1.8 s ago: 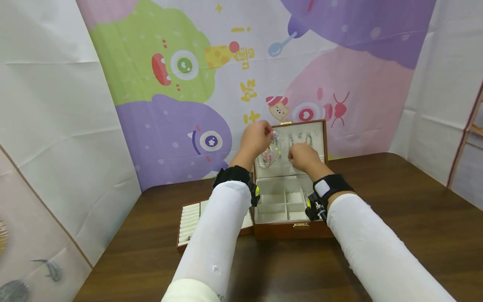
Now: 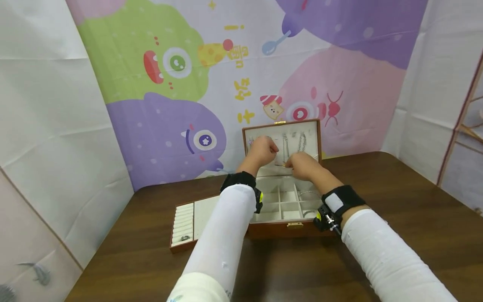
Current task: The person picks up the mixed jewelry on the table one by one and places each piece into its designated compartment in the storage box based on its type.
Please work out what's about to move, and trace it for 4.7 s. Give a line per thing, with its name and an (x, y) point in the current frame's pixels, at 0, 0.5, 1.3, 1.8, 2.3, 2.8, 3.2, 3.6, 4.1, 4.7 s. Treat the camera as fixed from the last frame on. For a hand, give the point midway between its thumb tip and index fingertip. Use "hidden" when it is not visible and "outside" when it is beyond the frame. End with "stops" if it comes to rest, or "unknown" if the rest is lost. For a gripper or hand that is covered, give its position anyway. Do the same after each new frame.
silver necklace with colorful beads: (276, 159) (271, 150) (262, 149) stops
brown jewelry tray with cream lining: (205, 219) (205, 219) (205, 219) (205, 219) (205, 219) (205, 219) (205, 219) (205, 219) (197, 226) (186, 233)
left hand: (273, 152) (263, 157) (261, 163) (254, 175) (230, 191) (204, 195) (184, 194) (171, 211) (174, 221) (162, 228)
right hand: (285, 167) (285, 165) (293, 164) (289, 173) (273, 186) (252, 187) (230, 201) (225, 209) (223, 210) (223, 215)

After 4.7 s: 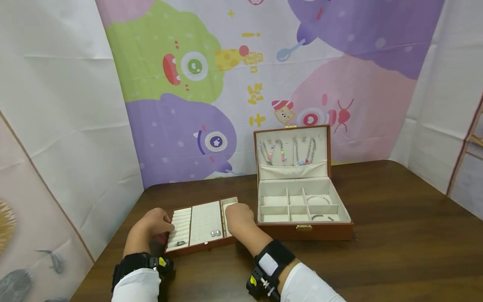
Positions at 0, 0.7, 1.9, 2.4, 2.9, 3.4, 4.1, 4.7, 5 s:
brown jewelry tray with cream lining: (206, 224) (196, 212) (244, 192) (272, 191) (295, 188) (304, 193) (300, 202) stops
left hand: (173, 225) (162, 213) (200, 190) (226, 187) (249, 183) (260, 188) (256, 190) (254, 184) (251, 175)
right hand: (232, 215) (233, 208) (280, 183) (305, 183) (325, 182) (333, 188) (331, 191) (330, 188) (327, 183)

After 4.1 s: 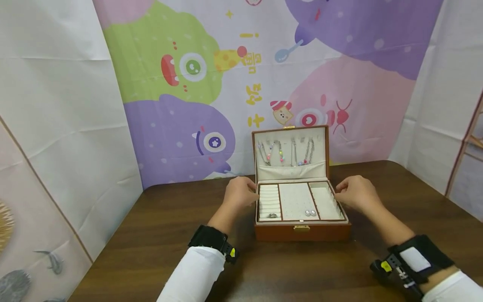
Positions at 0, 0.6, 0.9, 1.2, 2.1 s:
left hand: (254, 190) (251, 185) (249, 176) (245, 162) unknown
right hand: (329, 192) (328, 189) (325, 183) (321, 174) unknown

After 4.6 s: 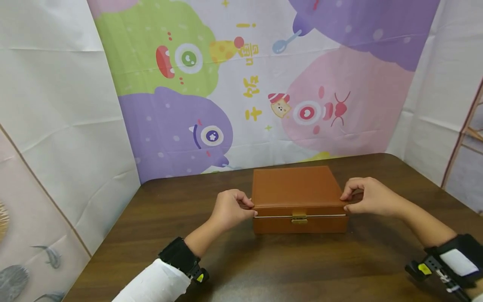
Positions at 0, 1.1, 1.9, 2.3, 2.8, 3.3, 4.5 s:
left hand: (252, 208) (287, 207) (288, 210) (287, 211) (286, 208) (257, 187) unknown
right hand: (335, 204) (299, 207) (300, 212) (301, 213) (301, 204) (327, 178) unknown

